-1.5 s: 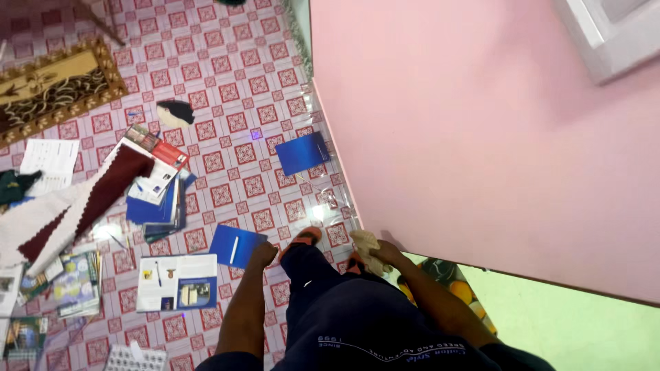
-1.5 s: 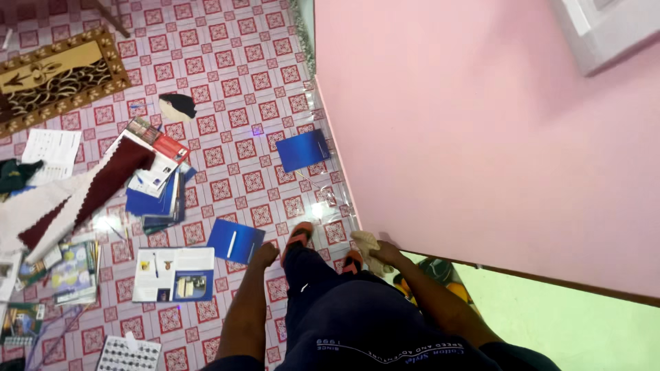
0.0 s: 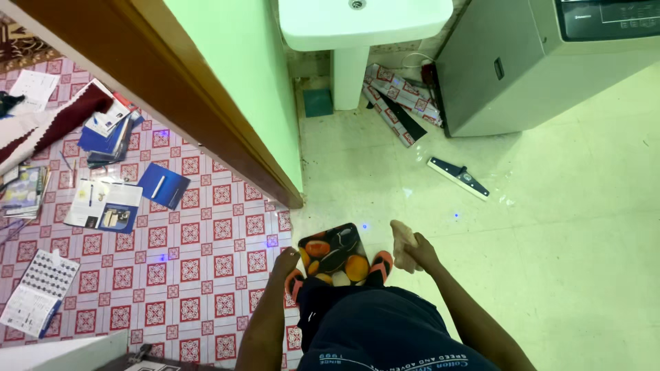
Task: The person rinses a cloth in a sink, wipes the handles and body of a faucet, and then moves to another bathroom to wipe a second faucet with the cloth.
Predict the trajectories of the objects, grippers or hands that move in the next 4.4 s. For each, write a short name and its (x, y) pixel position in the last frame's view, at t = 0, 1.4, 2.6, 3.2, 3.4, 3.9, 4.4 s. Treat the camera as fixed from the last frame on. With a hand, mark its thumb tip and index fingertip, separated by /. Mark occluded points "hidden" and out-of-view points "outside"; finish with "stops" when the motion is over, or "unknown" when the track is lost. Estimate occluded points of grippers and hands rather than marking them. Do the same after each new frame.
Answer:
beige checked cloth: (403, 245) outside outside outside outside stops
left hand: (303, 270)/(302, 253) outside outside outside outside outside outside
right hand: (404, 247)/(409, 239) outside outside outside outside stops

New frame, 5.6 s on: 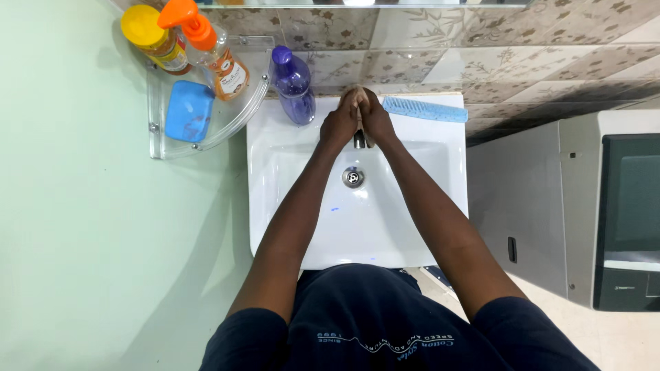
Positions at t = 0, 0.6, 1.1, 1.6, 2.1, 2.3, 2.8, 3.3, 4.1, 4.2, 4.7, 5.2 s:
beige checked cloth: (358, 103) (358, 144) (362, 148) (366, 160) (369, 120) (364, 96) (356, 107) (360, 140) (355, 150) (356, 156) (366, 106) (366, 97)
left hand: (355, 106)/(353, 88) (359, 153)/(352, 133) (358, 140)/(352, 122) (361, 160)/(355, 142) (362, 130)/(357, 106) (368, 107)/(352, 89) (367, 132)/(345, 101) (363, 160)/(351, 138) (350, 134)/(345, 125) (350, 148)/(347, 138) (363, 128)/(339, 99) (374, 115)/(360, 89)
right hand: (358, 97)/(361, 89) (367, 146)/(371, 135) (362, 130)/(362, 132) (366, 145)/(364, 144) (376, 123)/(375, 117) (363, 98)/(366, 97) (364, 119)/(365, 98) (365, 147)/(365, 136) (358, 127)/(360, 127) (358, 136)/(358, 137) (364, 110)/(392, 93) (363, 97)/(358, 93)

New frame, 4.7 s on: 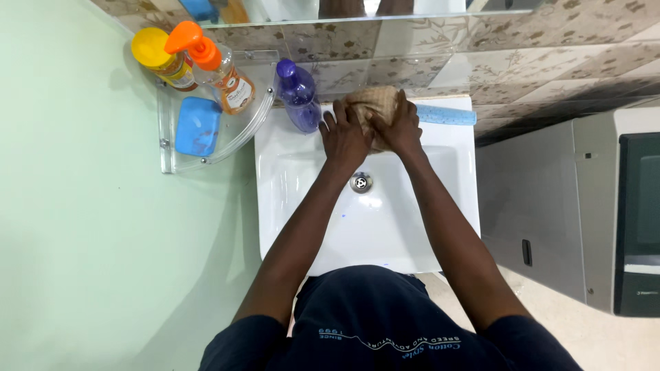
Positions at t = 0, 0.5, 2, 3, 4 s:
beige checked cloth: (372, 111) (373, 102) (372, 155) (372, 111) (370, 106)
left hand: (370, 134)/(345, 105) (381, 119)/(366, 93) (373, 172)/(363, 143) (376, 138)/(362, 100) (378, 125)/(359, 101)
right hand: (371, 115)/(399, 97) (370, 102)/(365, 97) (374, 151)/(373, 154) (373, 123)/(373, 113) (377, 109)/(370, 104)

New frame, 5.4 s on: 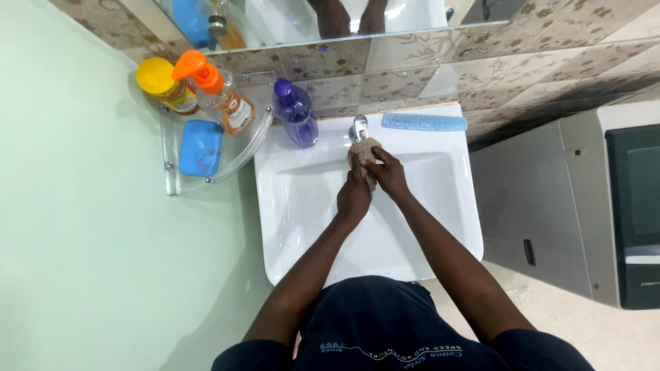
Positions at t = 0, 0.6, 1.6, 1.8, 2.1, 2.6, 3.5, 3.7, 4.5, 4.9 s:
beige checked cloth: (365, 157) (363, 155) outside outside outside outside outside outside outside outside
left hand: (368, 183)/(353, 152) (367, 176)/(349, 142) (537, 369)/(547, 348) (493, 342)/(491, 325) (491, 346)/(482, 337) outside outside outside outside outside
right hand: (363, 162)/(374, 148) (363, 150)/(360, 150) outside outside outside outside outside outside outside outside

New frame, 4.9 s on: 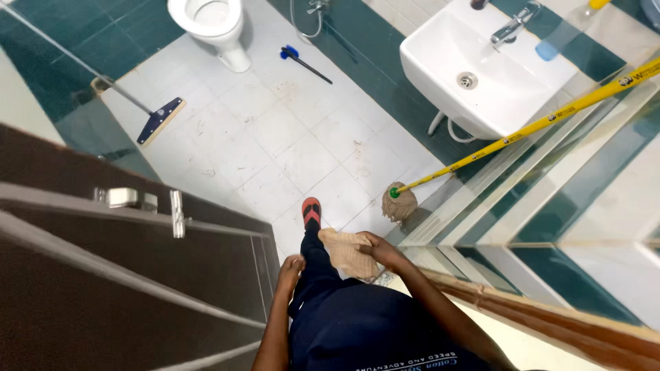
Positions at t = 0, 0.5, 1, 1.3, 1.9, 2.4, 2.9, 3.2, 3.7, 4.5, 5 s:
beige checked cloth: (349, 254) (384, 126) (512, 11) (532, 3) outside (528, 4) (526, 9) (531, 5) outside (501, 34) (495, 45)
left hand: (302, 256)/(303, 254) (368, 115)/(374, 117) outside (525, 2)/outside (534, 5)/outside (526, 5)/outside (524, 6)/(528, 6) (525, 3)/(524, 9) outside (518, 16)/(512, 18) (509, 24)/(500, 34)
right hand: (356, 247)/(353, 238) (400, 123)/(407, 118) (539, 29)/(557, 27) (542, 16)/(568, 10) (533, 9)/(540, 15) (534, 2)/(547, 5) outside outside outside (521, 8)/(525, 16) (517, 29)/(515, 30)

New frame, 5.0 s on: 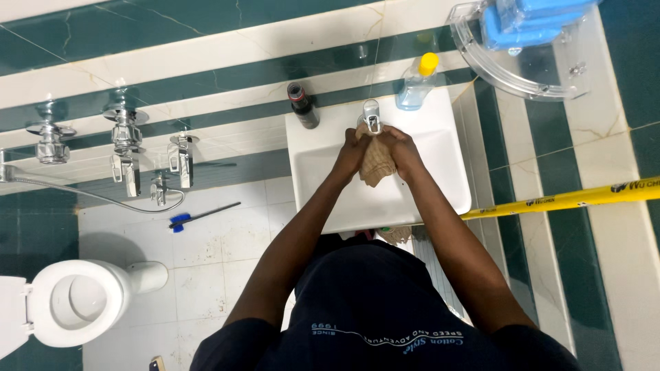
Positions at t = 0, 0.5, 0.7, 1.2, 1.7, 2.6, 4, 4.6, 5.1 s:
beige checked cloth: (375, 159) (372, 156) (373, 166) (372, 165) (373, 159) (377, 102) (381, 108) (369, 130) (376, 148)
left hand: (367, 134)/(363, 136) (365, 123)/(365, 135) (367, 138)/(363, 144) (369, 138)/(365, 142) (366, 133)/(364, 136) (385, 101)/(373, 83) (384, 104)/(372, 88) (378, 154)/(363, 129) (376, 142)/(360, 117)
right hand: (380, 135)/(375, 129) (377, 123)/(372, 128) (376, 141)/(373, 140) (378, 140)/(372, 141) (378, 132)/(381, 138) (379, 94)/(371, 87) (382, 96)/(368, 103) (380, 151)/(383, 124) (381, 135)/(385, 112)

